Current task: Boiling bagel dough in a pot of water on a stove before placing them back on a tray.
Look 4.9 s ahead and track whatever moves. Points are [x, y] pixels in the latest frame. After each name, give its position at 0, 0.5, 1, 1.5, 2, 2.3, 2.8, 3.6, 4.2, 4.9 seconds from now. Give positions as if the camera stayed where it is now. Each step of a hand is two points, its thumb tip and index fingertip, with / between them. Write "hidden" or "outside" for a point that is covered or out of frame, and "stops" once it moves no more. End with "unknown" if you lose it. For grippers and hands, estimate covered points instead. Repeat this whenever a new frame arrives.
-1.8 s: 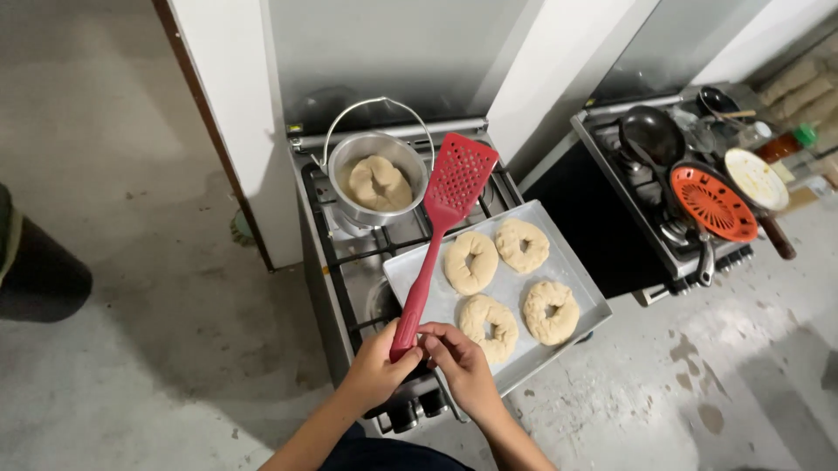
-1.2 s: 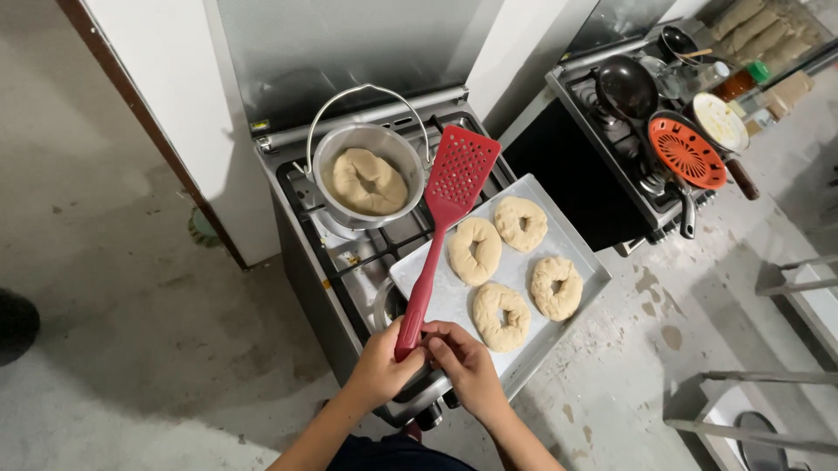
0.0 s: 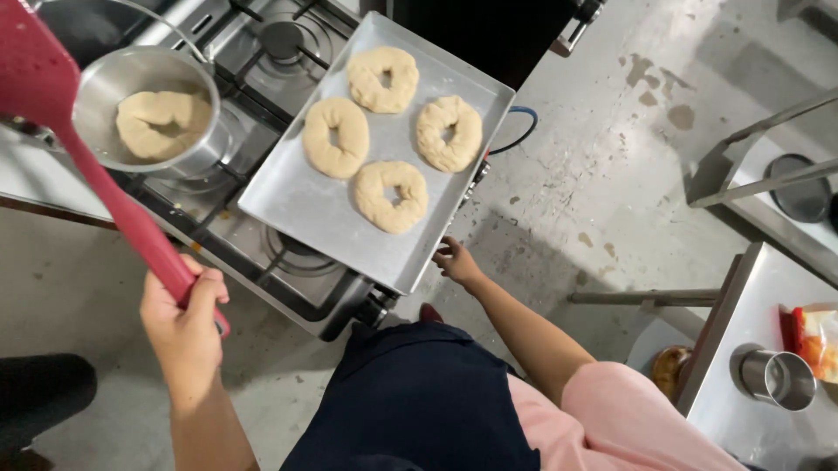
red slotted spatula: [81, 154] [70, 217] [87, 230] [157, 189] [275, 108] [223, 102] [165, 24] [167, 13] [249, 80] [227, 118]
bagel dough ring: [162, 124] [162, 124] [162, 124] [162, 124] [162, 124] [162, 124] [162, 124] [187, 126] [203, 127] [187, 118]
left hand: [214, 272]/[199, 270] [238, 312]/[224, 314] [259, 313]/[247, 317] [295, 279]/[283, 283] [374, 237]/[351, 213] [329, 241]/[297, 215] [141, 270]/[155, 264] [87, 290]/[105, 280] [60, 274]/[82, 266] [64, 268]/[79, 260]
right hand: [435, 252]/[440, 237] [425, 227]/[432, 212] [429, 225]/[434, 221] [461, 253]/[461, 270] [351, 217]/[343, 216] [288, 215]/[284, 196] [221, 11]/outside outside [282, 36]/[282, 31] [279, 117]/[284, 106]

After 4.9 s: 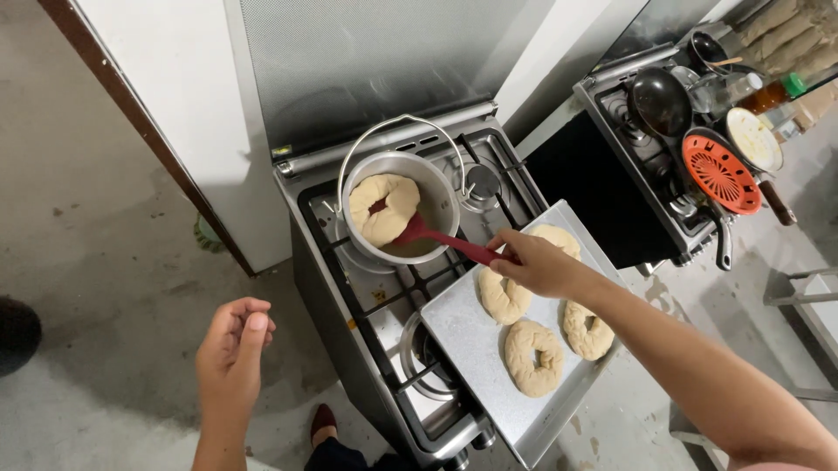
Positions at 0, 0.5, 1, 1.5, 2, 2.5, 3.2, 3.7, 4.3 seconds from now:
red slotted spatula: [440, 238] [437, 243] [441, 246] [444, 244] [503, 268] [545, 321] [558, 308] [575, 272] [541, 280]
bagel dough ring: [382, 207] [386, 205] [387, 203] [387, 200] [433, 234] [479, 335] [490, 345] [480, 341] [467, 332]
left hand: [257, 313]/[265, 306] [249, 318]/[259, 312] [249, 316]/[260, 313] [245, 314]/[254, 310] [235, 336]/[246, 327] [324, 424]/[326, 411] [508, 388]/[492, 367] [476, 378]/[460, 363] [498, 379]/[484, 363]
right hand: [492, 263]/[491, 253] [483, 279]/[483, 268] [490, 287]/[489, 272] [497, 286]/[494, 269] [587, 309]/[575, 289] [622, 327]/[597, 302] [604, 293]/[588, 282] [663, 269]/[652, 263] [612, 295]/[610, 279]

